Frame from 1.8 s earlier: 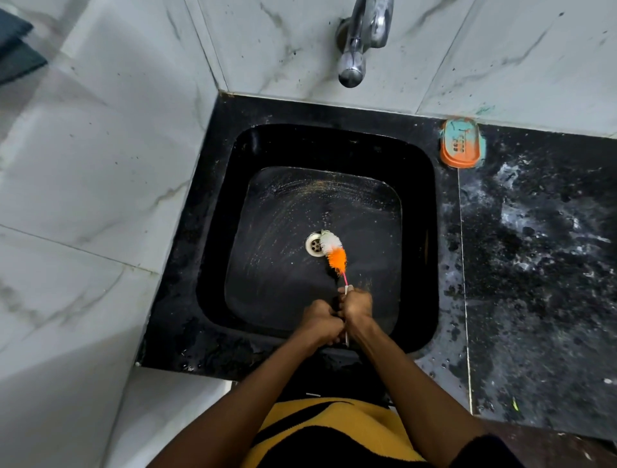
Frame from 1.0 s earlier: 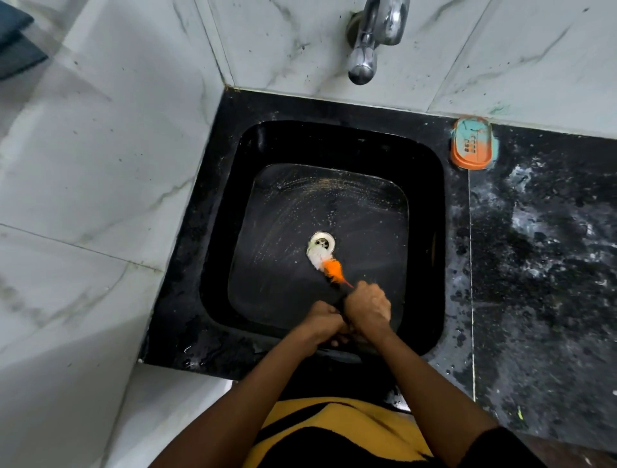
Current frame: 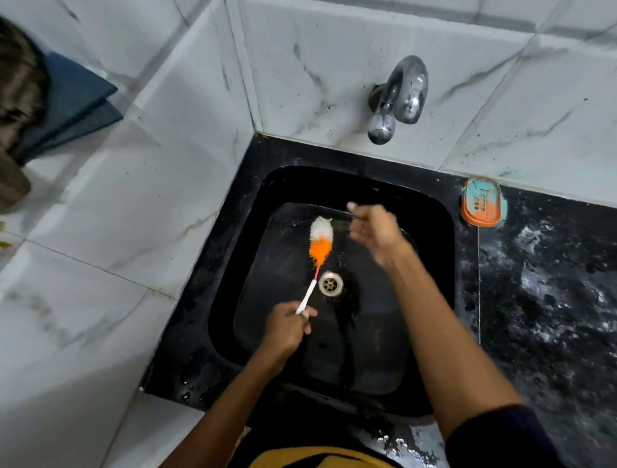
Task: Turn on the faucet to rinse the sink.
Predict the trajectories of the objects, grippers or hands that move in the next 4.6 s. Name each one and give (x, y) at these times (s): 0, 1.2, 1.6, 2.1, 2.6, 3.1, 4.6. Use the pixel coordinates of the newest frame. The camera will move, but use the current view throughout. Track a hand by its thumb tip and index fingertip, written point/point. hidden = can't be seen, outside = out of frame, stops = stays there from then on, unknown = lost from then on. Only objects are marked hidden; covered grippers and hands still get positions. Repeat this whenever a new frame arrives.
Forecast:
orange and white bottle brush: (317, 267) (283, 286) (283, 287) (279, 289) (279, 290) (281, 288) (272, 293)
left hand: (302, 311)/(316, 316) (263, 321)/(274, 343) (262, 322)/(273, 345) (260, 325)/(271, 348) (259, 327)/(270, 349) (262, 326)/(273, 347) (252, 330)/(264, 353)
right hand: (350, 213)/(348, 212) (358, 169)/(350, 167) (362, 226)/(362, 219) (338, 165)/(331, 171) (331, 141)/(318, 159) (358, 192)/(347, 184) (364, 219)/(357, 207)

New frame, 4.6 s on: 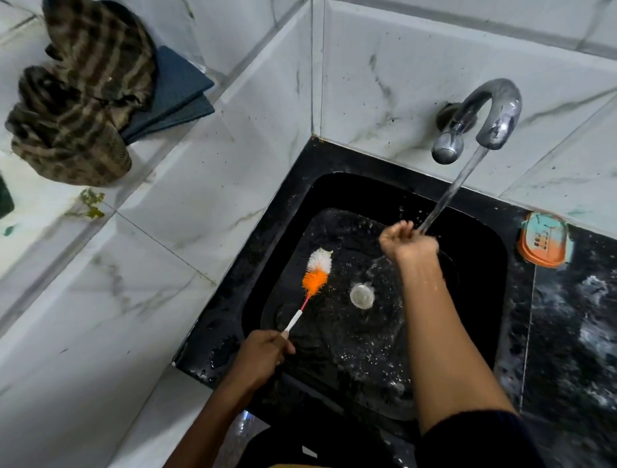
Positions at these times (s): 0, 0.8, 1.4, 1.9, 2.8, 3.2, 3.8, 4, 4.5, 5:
orange and white bottle brush: (308, 296) (302, 302) (294, 314) (310, 326) (310, 335) (319, 332) (320, 322) (324, 318) (328, 316) (336, 315)
left hand: (284, 329)/(293, 354) (279, 336)/(287, 361) (269, 349)/(277, 375) (284, 365)/(293, 391) (284, 371)/(294, 398) (295, 368)/(305, 397) (295, 355)/(303, 382) (298, 351)/(307, 377) (300, 347)/(308, 373) (308, 347)/(315, 373)
right hand: (412, 237)/(408, 224) (406, 250)/(407, 241) (357, 220)/(345, 216) (364, 215)/(351, 209) (318, 245)/(303, 247) (395, 246)/(393, 239) (424, 223)/(409, 215) (429, 222)/(425, 216) (430, 235)/(424, 226) (414, 244)/(408, 240)

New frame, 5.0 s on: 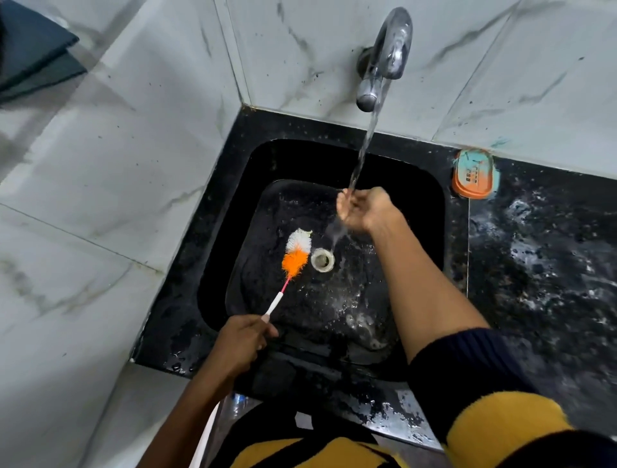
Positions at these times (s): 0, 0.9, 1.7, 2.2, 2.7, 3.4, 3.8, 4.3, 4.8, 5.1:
orange and white bottle brush: (288, 278) (290, 275) (290, 275) (288, 276) (296, 277) (242, 269) (232, 255) (226, 268) (235, 275) (225, 256)
left hand: (265, 313)/(275, 336) (266, 311)/(276, 332) (266, 310)/(276, 332) (265, 311)/(274, 332) (271, 313)/(281, 332) (217, 302)/(229, 324) (203, 279)/(213, 301) (189, 289)/(195, 302) (199, 288)/(205, 288) (188, 266)/(192, 268)
right hand: (357, 197)/(349, 194) (362, 212)/(351, 208) (374, 223)/(367, 218) (366, 209)/(374, 207) (381, 226)/(372, 229) (318, 228)/(309, 226) (272, 270)/(259, 271) (331, 214)/(326, 214) (331, 219)/(323, 212) (328, 220)/(326, 217)

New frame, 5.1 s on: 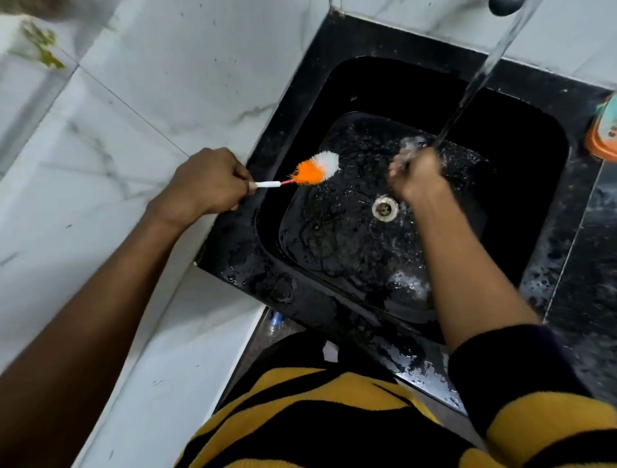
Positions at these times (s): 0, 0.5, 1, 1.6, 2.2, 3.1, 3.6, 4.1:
orange and white bottle brush: (290, 180) (291, 174) (310, 241) (296, 216) (303, 199) (306, 198) (317, 204) (327, 207)
left hand: (253, 184)/(257, 187) (253, 176)/(257, 182) (274, 244)/(278, 242) (265, 224)/(268, 223) (273, 206)/(274, 208) (277, 202)/(279, 206) (289, 208)/(289, 212) (299, 208)/(299, 214)
right hand: (406, 162)/(406, 156) (366, 195)/(354, 189) (377, 157)/(365, 153) (426, 136)/(427, 131) (348, 220)/(337, 228) (393, 206)/(379, 201) (391, 247)/(386, 261) (419, 178)/(402, 177)

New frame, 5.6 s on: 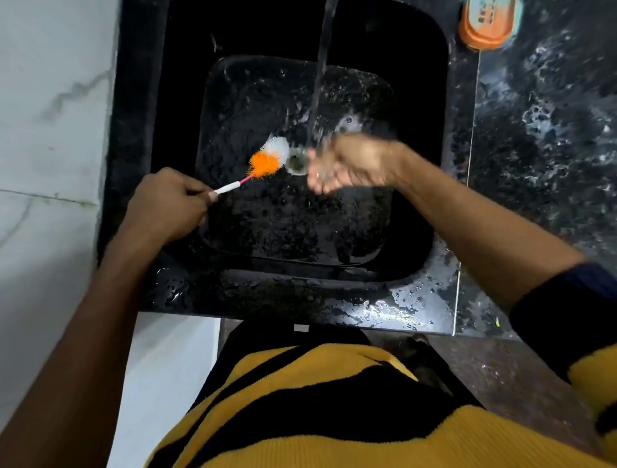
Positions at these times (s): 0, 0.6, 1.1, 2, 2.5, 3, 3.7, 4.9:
orange and white bottle brush: (249, 177) (240, 174) (243, 174) (234, 179) (245, 178) (242, 175) (235, 168) (234, 167)
left hand: (215, 189)/(218, 195) (204, 187)/(207, 196) (208, 190)/(211, 195) (199, 195)/(203, 205) (210, 192)/(214, 199) (207, 188)/(212, 195) (201, 184)/(206, 191) (201, 183)/(205, 191)
right hand: (320, 160)/(312, 174) (311, 94)/(299, 84) (407, 152)/(397, 161) (333, 85)/(336, 83) (424, 226)/(407, 233) (414, 112)/(413, 113) (329, 84)/(336, 79) (321, 85)/(304, 81)

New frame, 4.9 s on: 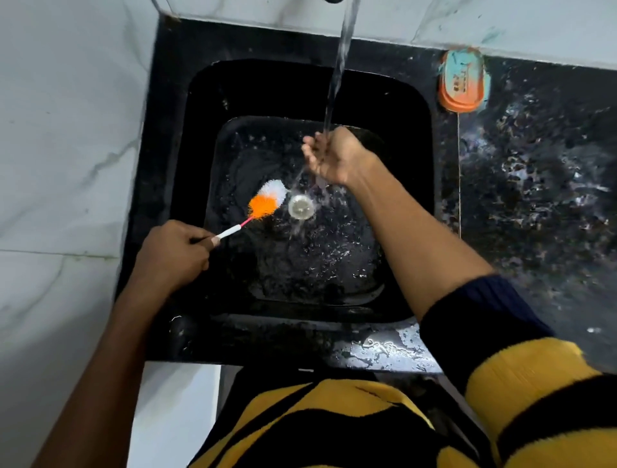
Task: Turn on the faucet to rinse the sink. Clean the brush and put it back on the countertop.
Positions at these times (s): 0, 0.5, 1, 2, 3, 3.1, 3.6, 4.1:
orange and white bottle brush: (248, 220) (222, 220) (214, 222) (211, 221) (215, 221) (216, 221) (251, 220) (255, 223)
chrome faucet knob: (334, 1) (334, 1) (334, 1) (334, 1) (334, 1) (334, 1) outside outside
left hand: (217, 235)/(221, 243) (190, 241)/(195, 249) (183, 244)/(190, 252) (181, 241)/(188, 247) (186, 242)/(192, 247) (186, 242)/(193, 247) (222, 240)/(227, 241) (225, 244)/(230, 245)
right hand: (323, 145)/(308, 143) (323, 140)/(310, 135) (297, 149)/(288, 145) (348, 245)/(348, 250) (305, 164)/(301, 162) (314, 145)/(317, 143) outside outside

